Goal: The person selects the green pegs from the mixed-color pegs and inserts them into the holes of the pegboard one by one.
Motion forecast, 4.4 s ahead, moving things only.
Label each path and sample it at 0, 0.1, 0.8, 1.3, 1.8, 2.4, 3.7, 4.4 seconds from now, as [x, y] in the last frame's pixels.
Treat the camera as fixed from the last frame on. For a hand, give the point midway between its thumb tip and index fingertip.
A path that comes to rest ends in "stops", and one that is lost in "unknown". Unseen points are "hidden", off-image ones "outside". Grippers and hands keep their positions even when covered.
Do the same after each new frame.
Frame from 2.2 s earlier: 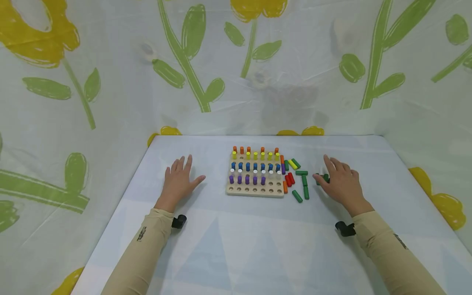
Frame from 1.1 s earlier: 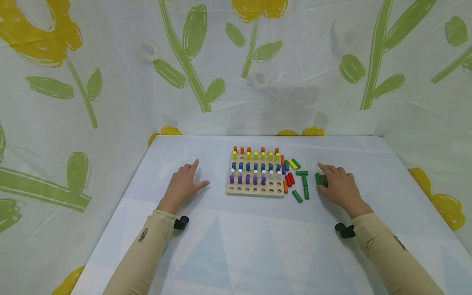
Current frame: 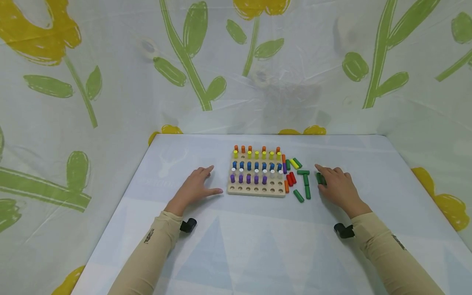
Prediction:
left hand: [216, 180] [217, 180] [223, 182] [226, 181] stops

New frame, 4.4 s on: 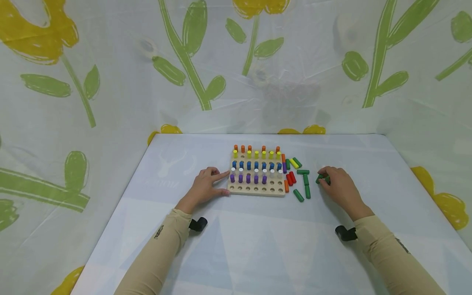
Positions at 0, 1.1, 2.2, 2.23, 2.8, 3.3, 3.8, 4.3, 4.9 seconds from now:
green wooden peg: [321, 177] [318, 176] [305, 179] [305, 179] [298, 181] [290, 183] [284, 183] [278, 184] [270, 185]
right hand: [320, 178] [317, 177] [304, 179] [303, 179] [295, 181] [288, 183] [282, 183] [276, 183] [267, 186]

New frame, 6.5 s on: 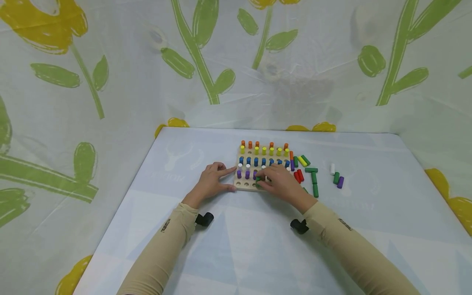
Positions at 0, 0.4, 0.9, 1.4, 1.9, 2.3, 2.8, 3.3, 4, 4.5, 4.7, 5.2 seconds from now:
green wooden peg: [258, 181] [253, 181] [245, 181] [240, 181] stops
right hand: [255, 182] [249, 182] [242, 181] [237, 180] [236, 181] [236, 181] [239, 181] [244, 181] [252, 182] [259, 183] [262, 183] [270, 185]

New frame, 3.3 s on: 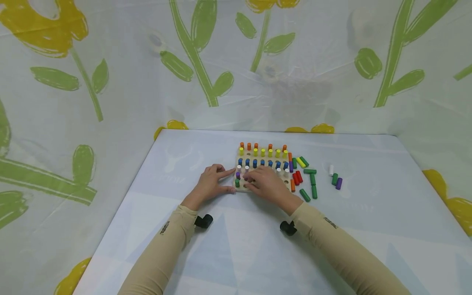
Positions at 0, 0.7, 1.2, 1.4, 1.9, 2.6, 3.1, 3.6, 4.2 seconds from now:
right hand: [243, 183] [251, 183] [257, 184] [261, 185] [269, 186] [274, 186] [279, 187] [285, 187] [293, 189]

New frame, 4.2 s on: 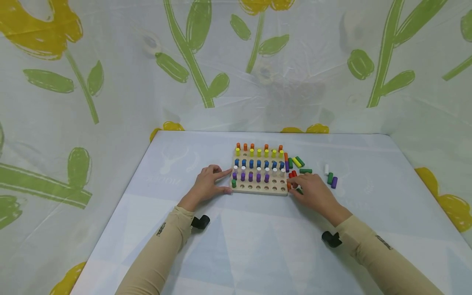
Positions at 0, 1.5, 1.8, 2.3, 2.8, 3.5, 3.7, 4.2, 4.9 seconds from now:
green wooden peg: [299, 191] [300, 191] [300, 190] [301, 188] [300, 186] [300, 183] [299, 183] [295, 181] [289, 182]

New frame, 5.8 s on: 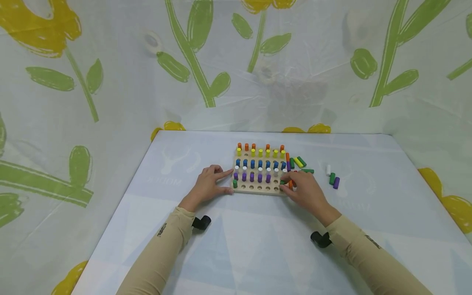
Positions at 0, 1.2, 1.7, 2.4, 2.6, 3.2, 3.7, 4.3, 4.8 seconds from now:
green wooden peg: [284, 182] [272, 181] [268, 182] [261, 181] [259, 182] [253, 182] [248, 182] [245, 181] [244, 182]
right hand: [279, 185] [267, 185] [262, 185] [257, 185] [254, 184] [250, 185] [244, 185] stops

